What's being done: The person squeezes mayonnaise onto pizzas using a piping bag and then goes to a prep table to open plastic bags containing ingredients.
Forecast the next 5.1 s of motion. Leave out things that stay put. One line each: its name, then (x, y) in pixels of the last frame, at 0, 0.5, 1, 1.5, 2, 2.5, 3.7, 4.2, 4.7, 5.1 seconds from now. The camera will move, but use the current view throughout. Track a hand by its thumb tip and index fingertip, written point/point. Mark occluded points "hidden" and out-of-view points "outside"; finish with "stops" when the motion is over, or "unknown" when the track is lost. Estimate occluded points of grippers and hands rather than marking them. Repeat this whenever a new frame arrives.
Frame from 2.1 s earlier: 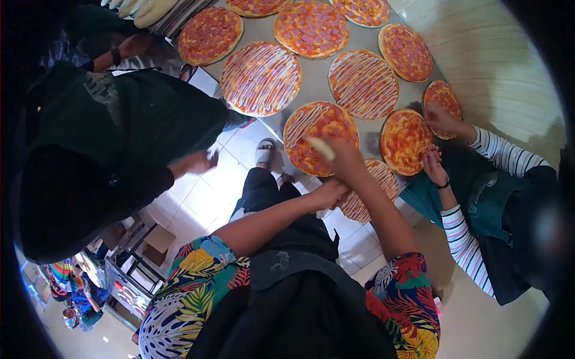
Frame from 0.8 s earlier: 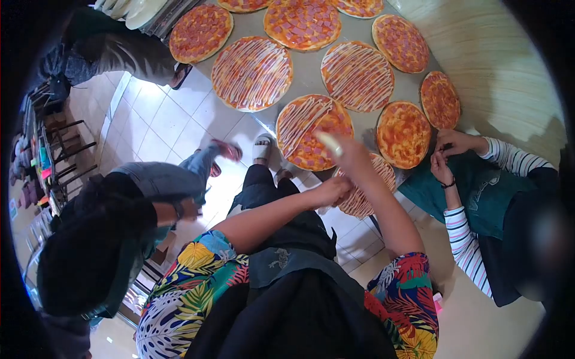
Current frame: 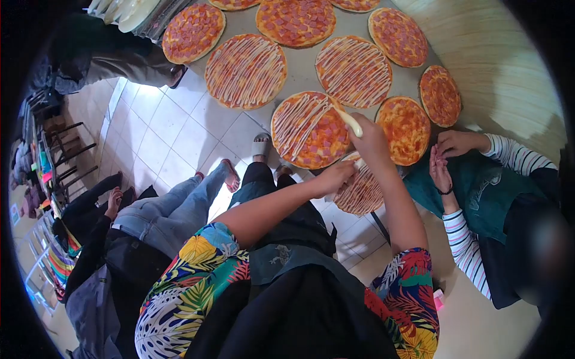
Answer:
mayonnaise piping bag: (355, 128) (356, 134) (356, 141) (345, 157) (339, 177) (358, 156) (368, 160) (360, 176) (402, 169) (387, 122)
left hand: (354, 175)/(355, 180) (357, 180)/(356, 185) (363, 185)/(362, 192) (364, 195)/(359, 200) (365, 206)/(361, 213) (369, 199)/(364, 204) (373, 195)/(370, 200) (372, 201)/(368, 207) (398, 201)/(395, 207) (386, 139)/(388, 154)
right hand: (346, 132)/(349, 117) (346, 140)/(350, 125) (351, 147)/(350, 132) (348, 160)/(345, 143) (346, 172)/(342, 158) (358, 163)/(352, 147) (367, 165)/(364, 149) (363, 176)/(360, 162) (400, 157)/(399, 147) (397, 133)/(379, 144)

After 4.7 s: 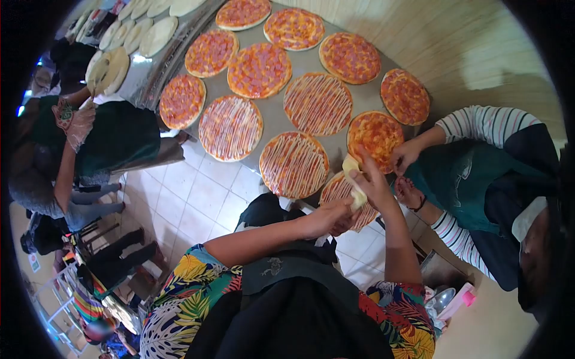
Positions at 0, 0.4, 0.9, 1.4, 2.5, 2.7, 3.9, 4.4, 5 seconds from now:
mayonnaise piping bag: (355, 181) (322, 147) (261, 77) (253, 55) (246, 52) (242, 72) (254, 70) (267, 49) (267, 65)
left hand: (353, 210)/(352, 216) (325, 161)/(330, 173) (255, 120)/(256, 125) (254, 104)/(257, 108) (256, 83)/(258, 87) (262, 85)/(264, 90) (276, 86)/(277, 92) (279, 82)/(281, 87) (284, 86)/(287, 91)
right hand: (353, 172)/(355, 163) (331, 153)/(316, 167) (265, 83)/(259, 86) (241, 54)/(250, 54) (237, 58)/(237, 49) (237, 70)/(238, 62) (254, 68)/(248, 60) (259, 51)/(250, 41) (263, 66)/(261, 58)

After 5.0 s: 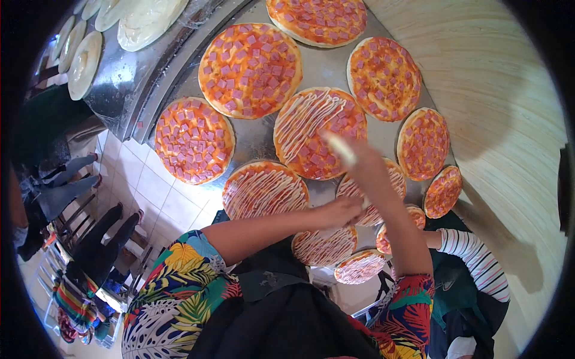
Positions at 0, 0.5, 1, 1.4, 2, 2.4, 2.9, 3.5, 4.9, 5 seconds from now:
mayonnaise piping bag: (346, 154) (329, 182) (334, 183) (334, 192) (380, 154) (378, 162) (382, 164) (352, 197) (394, 212) (408, 229)
left hand: (361, 209)/(361, 216) (365, 218)/(361, 226) (365, 223)/(363, 231) (366, 225)/(363, 232) (370, 211)/(369, 217) (373, 215)/(370, 223) (378, 217)/(375, 225) (377, 231)/(372, 237) (393, 254)/(392, 261) (402, 265)/(400, 272)
right hand: (342, 157)/(342, 139) (338, 176)/(329, 157) (343, 184)/(337, 168) (343, 189)/(337, 171) (372, 159)/(374, 139) (371, 167)/(371, 150) (376, 169)/(376, 149) (364, 194)/(359, 179) (391, 202)/(397, 179) (413, 218)/(415, 197)

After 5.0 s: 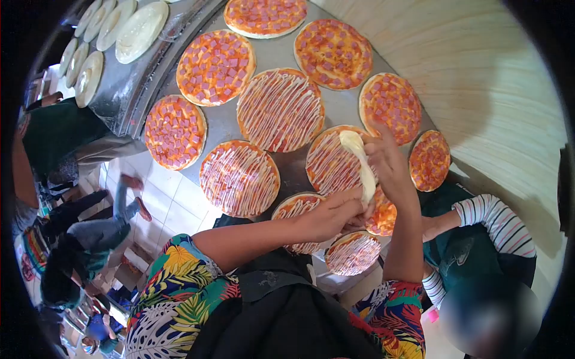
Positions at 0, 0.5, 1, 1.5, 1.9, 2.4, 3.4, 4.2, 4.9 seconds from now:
mayonnaise piping bag: (363, 164) (347, 207) (349, 156) (348, 109) (355, 68) (330, 28) (318, 45) (334, 47) (363, 35)
left hand: (366, 205)/(366, 216) (355, 230)/(356, 241) (337, 209)/(338, 220) (326, 176)/(323, 187) (332, 134)/(330, 147) (333, 80)/(334, 92) (346, 86)/(345, 97) (355, 91)/(352, 101) (359, 85)/(361, 94)
right hand: (366, 151)/(368, 135) (361, 219)/(356, 231) (350, 162)/(347, 170) (351, 108)/(350, 115) (359, 59)/(353, 58) (320, 29)/(326, 26) (316, 38)/(318, 33) (332, 42)/(334, 36) (350, 36)/(351, 31)

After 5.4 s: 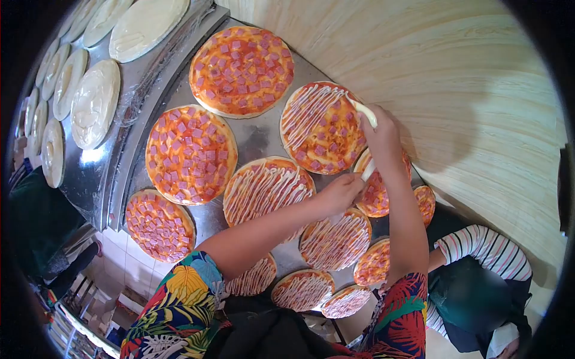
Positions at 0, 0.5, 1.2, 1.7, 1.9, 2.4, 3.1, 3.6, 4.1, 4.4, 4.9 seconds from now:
mayonnaise piping bag: (371, 121) (366, 128) (359, 146) (373, 139) (360, 155) (350, 177) (387, 145) (379, 163) (367, 184) (383, 170) (383, 182)
left hand: (362, 186)/(361, 197) (364, 195)/(364, 203) (367, 210)/(364, 217) (374, 203)/(368, 211) (373, 208)/(368, 217) (374, 218)/(370, 227) (381, 206)/(380, 214) (384, 218)/(380, 226) (381, 230)/(374, 237) (382, 222)/(377, 231) (380, 235)/(376, 243)
right hand: (357, 121)/(360, 112) (356, 130)/(356, 117) (350, 154)/(349, 140) (363, 145)/(361, 132) (359, 155)/(353, 139) (355, 165)/(355, 154) (380, 149)/(381, 136) (376, 165)/(374, 150) (368, 181)/(367, 168) (380, 171)/(382, 158) (377, 178)/(380, 169)

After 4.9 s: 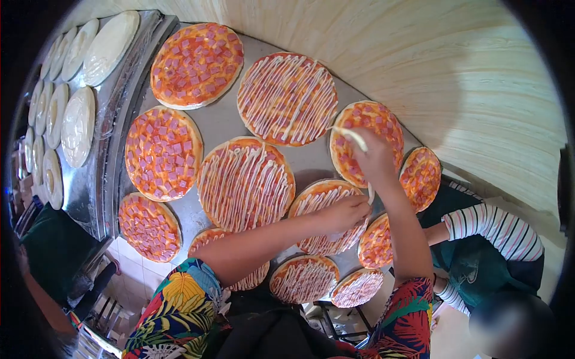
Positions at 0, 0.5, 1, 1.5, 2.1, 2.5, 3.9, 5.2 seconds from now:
mayonnaise piping bag: (360, 143) (396, 196) (349, 333) outside outside outside outside outside
left hand: (369, 206)/(366, 216) (363, 264)/(357, 273) (315, 345)/(313, 344) outside outside outside outside outside
right hand: (352, 139)/(353, 128) (403, 179)/(399, 182) (366, 326)/(362, 315) outside outside outside outside outside

